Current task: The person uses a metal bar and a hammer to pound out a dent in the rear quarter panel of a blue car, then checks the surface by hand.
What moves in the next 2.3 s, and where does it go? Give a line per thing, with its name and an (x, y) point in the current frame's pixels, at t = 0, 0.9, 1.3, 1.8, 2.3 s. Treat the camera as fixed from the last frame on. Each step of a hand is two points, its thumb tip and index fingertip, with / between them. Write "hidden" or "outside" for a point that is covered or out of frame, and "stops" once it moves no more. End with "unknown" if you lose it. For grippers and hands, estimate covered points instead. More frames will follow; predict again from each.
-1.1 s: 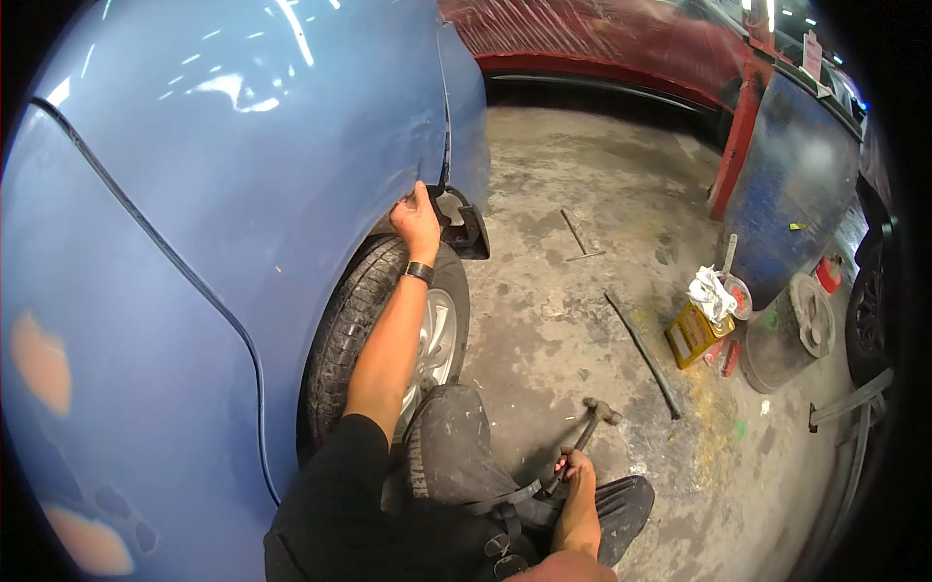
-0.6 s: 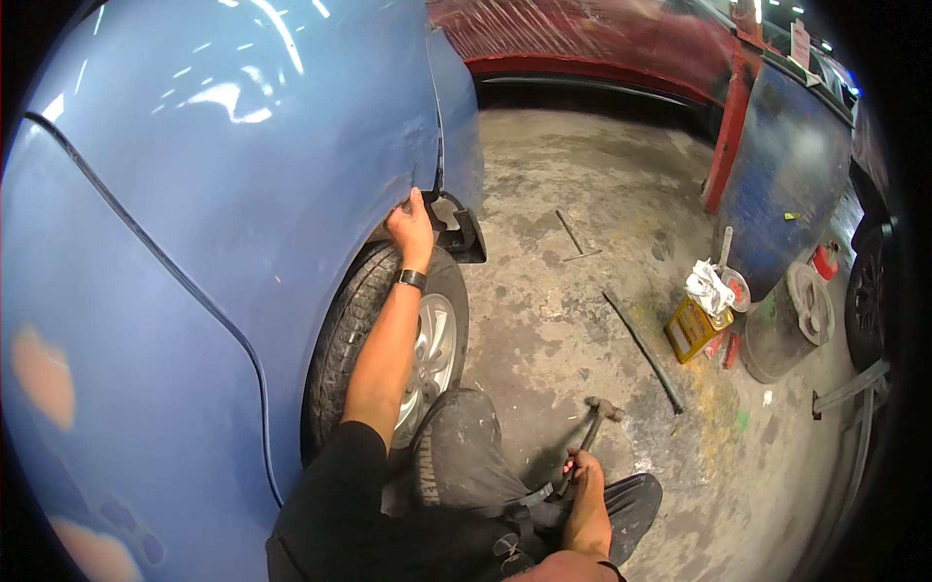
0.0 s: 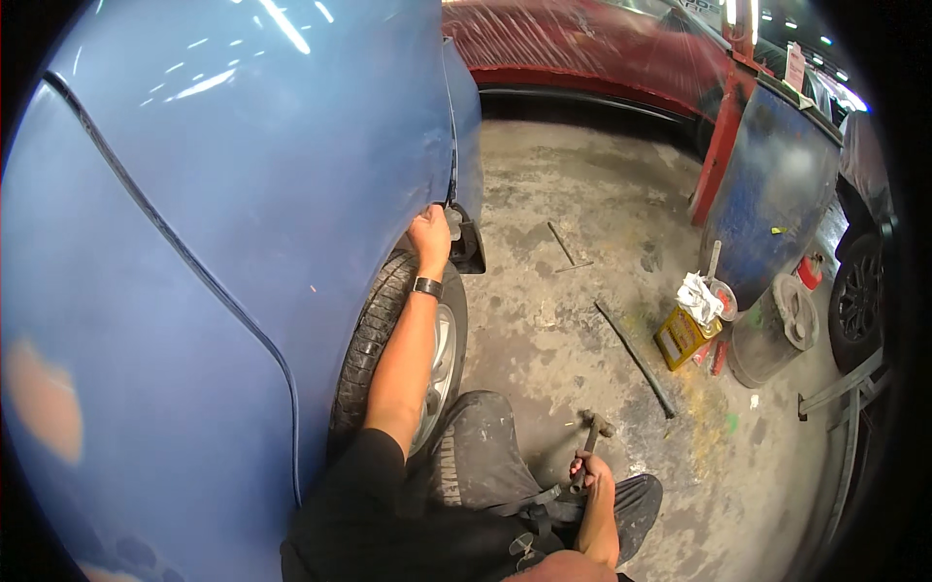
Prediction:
left hand: (432, 205)/(439, 217) (433, 207)/(436, 219) (430, 201)/(433, 199) (432, 209)/(434, 211) (430, 208)/(433, 207)

